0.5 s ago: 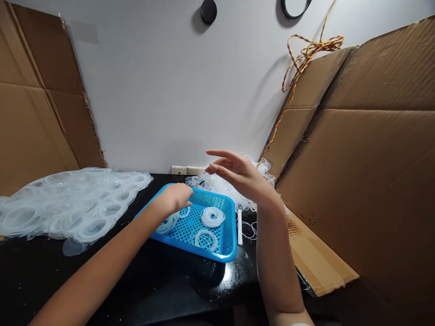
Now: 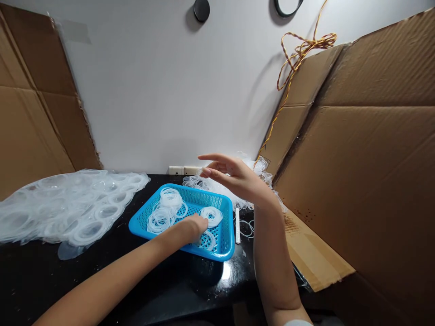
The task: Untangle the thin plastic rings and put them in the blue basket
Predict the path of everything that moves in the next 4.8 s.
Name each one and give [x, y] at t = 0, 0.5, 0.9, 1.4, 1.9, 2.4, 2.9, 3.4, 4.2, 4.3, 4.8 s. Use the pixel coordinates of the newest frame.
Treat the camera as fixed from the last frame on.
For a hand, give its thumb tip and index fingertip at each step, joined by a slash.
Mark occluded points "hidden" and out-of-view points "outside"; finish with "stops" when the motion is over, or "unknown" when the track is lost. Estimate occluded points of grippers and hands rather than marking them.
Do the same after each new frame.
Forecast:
bundle of thin translucent plastic rings: [206, 241] [205, 224] [205, 207] [189, 177] [188, 179] [190, 192] [185, 192] [184, 192] [186, 192] [185, 193] [182, 189]
right hand: [202, 171]/[196, 160] [199, 175]/[192, 166] [199, 179]/[193, 160] [197, 172]/[186, 155] [200, 165]/[186, 151] [200, 177]/[182, 159] [200, 198]/[180, 172] [197, 179]/[183, 172] [203, 194]/[187, 174] [201, 202]/[184, 174] [206, 170]/[191, 155]

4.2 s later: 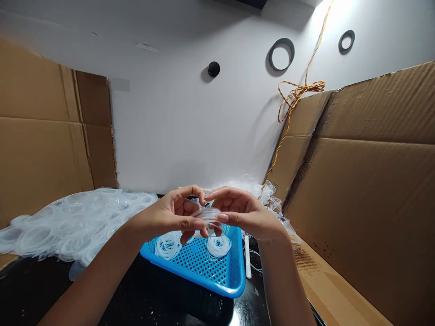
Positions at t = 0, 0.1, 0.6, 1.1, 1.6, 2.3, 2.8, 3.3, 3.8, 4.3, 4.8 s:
bundle of thin translucent plastic rings: [208, 218] [207, 219] [206, 216] [203, 216] [206, 223] [206, 224] [204, 219] [203, 219] [201, 213] [207, 221] [205, 216]
left hand: [204, 221]/[201, 205] [204, 219]/[199, 204] [200, 211]/[199, 198] [199, 202]/[203, 191] [199, 203]/[211, 192] [196, 201]/[208, 194] [195, 194]/[204, 187] [196, 196]/[201, 187] [193, 186]/[195, 182] [206, 202]/[211, 190] [196, 201]/[200, 186]
right hand: [219, 220]/[206, 202] [218, 227]/[203, 201] [222, 199]/[209, 186] [213, 196]/[200, 184] [215, 198]/[201, 185] [215, 201]/[203, 185] [220, 207]/[206, 183] [218, 212]/[200, 185] [217, 224]/[198, 190] [216, 220]/[200, 184] [217, 208]/[200, 190]

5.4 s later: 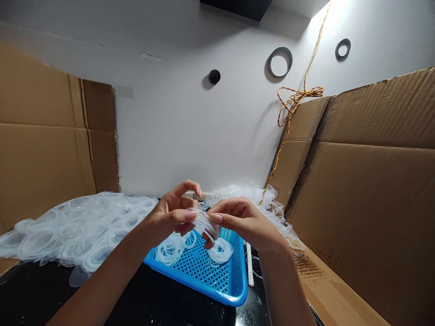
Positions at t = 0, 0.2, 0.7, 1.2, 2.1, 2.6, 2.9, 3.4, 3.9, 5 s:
bundle of thin translucent plastic rings: [204, 225] [205, 225] [206, 227] [203, 219] [201, 217] [200, 229] [201, 222] [197, 215] stops
left hand: [198, 211]/[197, 198] [197, 213]/[198, 199] [200, 218]/[202, 204] [197, 200]/[198, 191] [191, 193]/[197, 181] [198, 202]/[207, 190] [196, 195]/[201, 185] [196, 187]/[198, 181] [195, 192]/[197, 184] [189, 222]/[193, 200]
right hand: [212, 219]/[205, 224] [211, 217]/[206, 224] [210, 215]/[210, 221] [211, 230]/[200, 223] [220, 225]/[201, 186] [214, 217]/[200, 182] [215, 215]/[199, 180] [215, 227]/[200, 180] [214, 216]/[200, 182] [215, 215]/[204, 184]

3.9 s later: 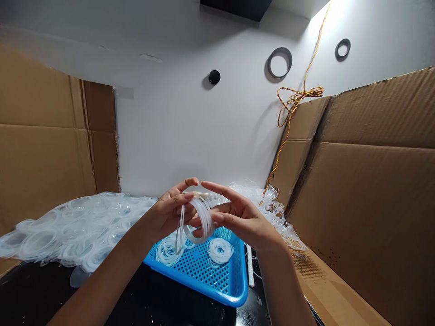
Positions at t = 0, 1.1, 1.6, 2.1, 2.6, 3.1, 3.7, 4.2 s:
bundle of thin translucent plastic rings: [198, 219] [198, 217] [193, 221] [191, 206] [190, 205] [190, 206] [200, 202] [215, 199]
left hand: [196, 192]/[198, 184] [189, 222]/[194, 200] [199, 205]/[196, 195] [198, 190]/[203, 186] [195, 192]/[204, 188] [196, 188]/[204, 186] [208, 205]/[216, 209] [195, 186]/[198, 178]
right hand: [214, 216]/[200, 182] [216, 215]/[204, 184] [219, 198]/[215, 177] [224, 191]/[219, 174] [235, 195]/[235, 185] [186, 230]/[180, 221] [208, 209]/[188, 198] [228, 190]/[203, 183]

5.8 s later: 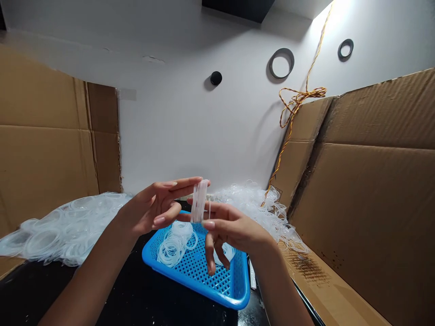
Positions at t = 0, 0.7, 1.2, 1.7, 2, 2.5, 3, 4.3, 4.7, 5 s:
bundle of thin translucent plastic rings: [200, 202] [199, 204] [197, 206] [184, 228] [164, 250] [169, 253] stops
bundle of thin translucent plastic rings: [224, 254] [224, 254] [224, 254] [224, 254] [224, 254] [224, 254] [219, 253] [205, 225] [197, 214] [198, 212]
left hand: [176, 185]/[200, 181] [183, 187]/[198, 187] [187, 190]/[200, 191] [172, 186]/[175, 183] [169, 188]/[173, 183] [171, 198]/[176, 190] [170, 200]/[174, 192] [194, 221]/[202, 197] [195, 205]/[202, 187] [201, 200]/[203, 176]
right hand: [203, 221]/[180, 209] [195, 215]/[181, 211] [190, 218]/[178, 216] [178, 221]/[173, 227] [169, 258]/[162, 258] [213, 254]/[213, 246] [215, 243]/[214, 237] [202, 216]/[196, 213] [199, 206]/[190, 199] [203, 203]/[194, 195]

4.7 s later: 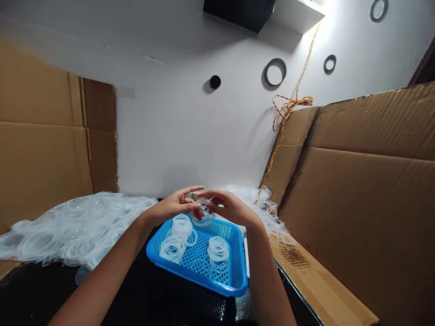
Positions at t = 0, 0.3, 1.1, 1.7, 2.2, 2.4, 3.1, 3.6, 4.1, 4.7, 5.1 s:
bundle of thin translucent plastic rings: [202, 212] [204, 210] [214, 219] [206, 222] [206, 217] [204, 220] [205, 222] [201, 219] [205, 223] [204, 233] [204, 233]
left hand: [202, 203]/[205, 187] [210, 199]/[207, 177] [219, 229]/[221, 187] [197, 201]/[215, 193] [199, 201]/[207, 184] [201, 209]/[209, 188] [205, 223]/[216, 190] [192, 194]/[209, 178] [195, 203]/[207, 178] [200, 210]/[214, 187] [197, 218]/[216, 188]
right hand: [204, 204]/[195, 198] [208, 202]/[199, 194] [213, 206]/[202, 197] [224, 204]/[208, 188] [220, 217]/[203, 192] [219, 214]/[204, 195] [217, 211]/[204, 198] [223, 216]/[202, 187] [222, 218]/[198, 191] [220, 223]/[202, 198] [220, 221]/[205, 200]

